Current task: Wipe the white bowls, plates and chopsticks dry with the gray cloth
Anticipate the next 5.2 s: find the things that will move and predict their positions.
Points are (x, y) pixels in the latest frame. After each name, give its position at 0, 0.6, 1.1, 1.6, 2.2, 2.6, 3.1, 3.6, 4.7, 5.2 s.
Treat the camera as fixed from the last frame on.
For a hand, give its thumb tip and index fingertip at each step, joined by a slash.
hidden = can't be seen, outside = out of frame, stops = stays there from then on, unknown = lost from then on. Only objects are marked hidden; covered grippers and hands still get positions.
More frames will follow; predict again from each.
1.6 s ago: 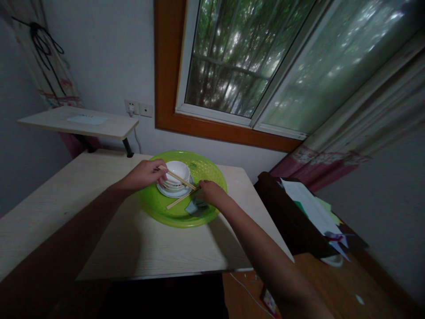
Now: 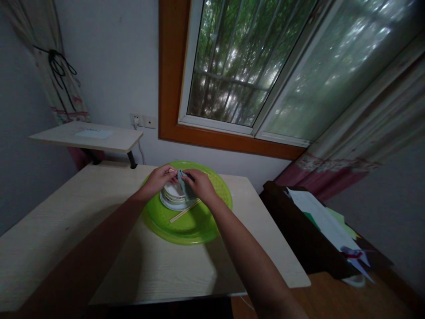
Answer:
gray cloth: (182, 179) (192, 180) (193, 178) (207, 171) (193, 173) (182, 181) (183, 181) stops
left hand: (178, 172)/(177, 174) (170, 167)/(169, 169) (169, 167)/(168, 169) (174, 170)/(172, 172) (179, 177)/(178, 179) (176, 173)/(175, 174) (175, 173)/(174, 175) (174, 171)/(173, 173) (178, 176)/(177, 176) (160, 162)/(159, 162)
right hand: (183, 178)/(181, 173) (194, 178)/(191, 175) (193, 177)/(190, 175) (209, 168)/(207, 164) (198, 172)/(199, 171) (183, 186)/(184, 186) (182, 183)/(182, 178) (185, 181)/(185, 178) (183, 182)/(183, 179) (187, 180)/(187, 178)

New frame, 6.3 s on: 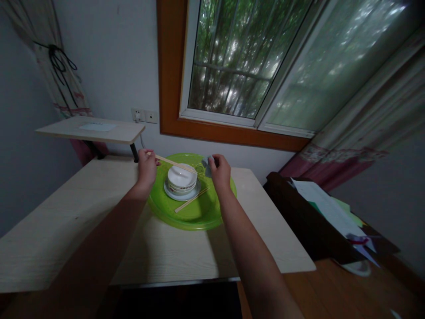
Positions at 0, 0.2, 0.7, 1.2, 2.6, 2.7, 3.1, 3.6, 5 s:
pair of wooden chopsticks: (171, 162) (181, 165) (181, 163) (178, 160) (177, 160) (178, 161) (178, 164) (178, 160) (182, 163)
gray cloth: (208, 165) (198, 164) (190, 169) (194, 169) (210, 167) (212, 162) (191, 171) (208, 166) (195, 163)
left hand: (154, 153)/(151, 151) (168, 155)/(165, 154) (175, 157)/(170, 153) (168, 155)/(164, 155) (161, 154)/(157, 154) (164, 155)/(160, 155) (170, 156)/(166, 156) (163, 155)/(159, 155) (173, 159)/(168, 159)
right hand: (210, 159)/(211, 157) (200, 162)/(199, 159) (192, 171)/(189, 165) (196, 168)/(193, 165) (212, 163)/(212, 159) (214, 160)/(214, 156) (193, 173)/(190, 168) (211, 164)/(209, 160) (199, 164)/(197, 160)

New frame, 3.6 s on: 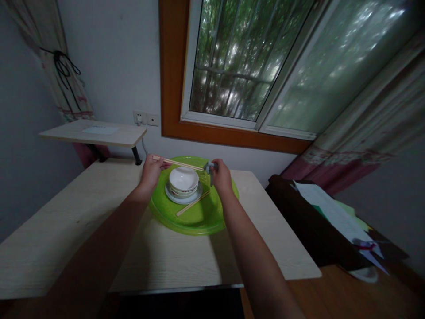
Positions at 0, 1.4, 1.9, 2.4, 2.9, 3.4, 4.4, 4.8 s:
gray cloth: (209, 169) (197, 166) (190, 174) (211, 163) (188, 172) (199, 168) (198, 168) (202, 160)
left hand: (164, 158)/(160, 158) (174, 162)/(170, 162) (178, 165)/(173, 164) (167, 159)/(163, 159) (178, 165)/(173, 163) (174, 161)/(169, 160) stops
right hand: (213, 167)/(211, 163) (200, 167)/(198, 163) (193, 175)/(190, 170) (212, 163)/(211, 158) (189, 176)/(186, 169) (204, 171)/(199, 167) (204, 170)/(199, 167) (205, 164)/(203, 158)

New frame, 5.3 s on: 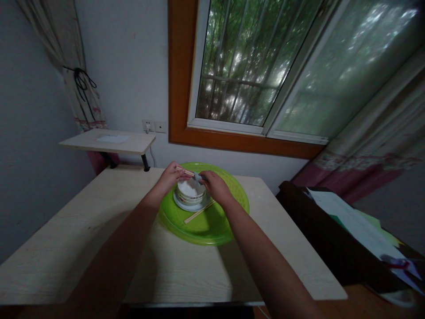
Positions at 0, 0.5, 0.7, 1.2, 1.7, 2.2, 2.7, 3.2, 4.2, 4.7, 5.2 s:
pair of wooden chopsticks: (191, 174) (187, 169) (190, 172) (190, 173) (187, 169) (190, 174) (185, 168) (191, 167) (177, 157) (192, 174) (190, 174)
gray cloth: (198, 178) (214, 171) (209, 169) (199, 178) (214, 173) (196, 178) (208, 176) (201, 175) (210, 169) (221, 165) (196, 180)
left hand: (186, 170)/(181, 170) (173, 165)/(168, 165) (180, 167)/(175, 167) (184, 167)/(179, 168) (173, 164)/(169, 165) (187, 171)/(183, 171) (172, 163)/(169, 165) (184, 165)/(179, 166) (177, 164)/(180, 160) (191, 178)/(191, 178) (191, 181)/(190, 183)
right hand: (201, 181)/(198, 176) (218, 174)/(216, 170) (212, 172)/(210, 167) (203, 181)/(200, 177) (219, 175)/(217, 170) (199, 182)/(197, 176) (211, 179)/(207, 174) (204, 180)/(201, 169) (208, 173)/(212, 168) (221, 168)/(226, 162) (199, 184)/(197, 177)

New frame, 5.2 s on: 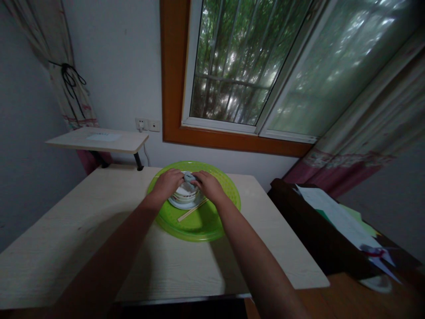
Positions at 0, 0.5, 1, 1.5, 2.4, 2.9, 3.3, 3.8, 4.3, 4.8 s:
gray cloth: (190, 178) (200, 172) (193, 174) (194, 175) (197, 175) (200, 173) (202, 174) (198, 176) (195, 176) (192, 179)
left hand: (184, 179)/(184, 181) (180, 175)/(181, 176) (182, 175)/(183, 176) (182, 174)/(184, 176) (178, 172)/(180, 174) (171, 169)/(174, 171) (175, 170)/(178, 173) (175, 169)/(177, 172) (179, 171)/(181, 174) (180, 172)/(182, 175)
right hand: (192, 182)/(191, 175) (204, 175)/(203, 170) (198, 179)/(198, 175) (197, 179)/(197, 175) (200, 178)/(199, 175) (203, 175)/(203, 172) (203, 176)/(205, 173) (200, 178)/(200, 175) (199, 178)/(197, 171) (193, 180)/(193, 177)

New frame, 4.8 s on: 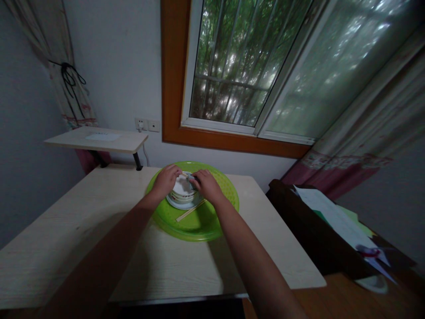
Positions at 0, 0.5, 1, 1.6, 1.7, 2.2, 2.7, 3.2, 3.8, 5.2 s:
pair of wooden chopsticks: (183, 173) (180, 170) (184, 175) (179, 168) (180, 168) (186, 175) (182, 169) (180, 164) (182, 172) (186, 177)
gray cloth: (191, 179) (197, 179) (190, 178) (197, 176) (197, 176) (191, 179) (197, 176) (213, 173) (193, 177) (202, 170)
left hand: (179, 172)/(181, 175) (172, 166)/(174, 170) (185, 176)/(185, 178) (168, 164)/(169, 167) (169, 164)/(170, 167) (182, 175)/(183, 177) (172, 166)/(173, 169) (162, 162)/(163, 166) (176, 170)/(177, 174) (185, 178)/(185, 179)
right hand: (191, 181)/(192, 178) (199, 177)/(198, 176) (192, 180)/(191, 177) (198, 175)/(196, 173) (199, 175)/(198, 173) (192, 180)/(192, 176) (198, 175)/(197, 172) (218, 166)/(216, 167) (193, 179)/(191, 173) (206, 169)/(206, 167)

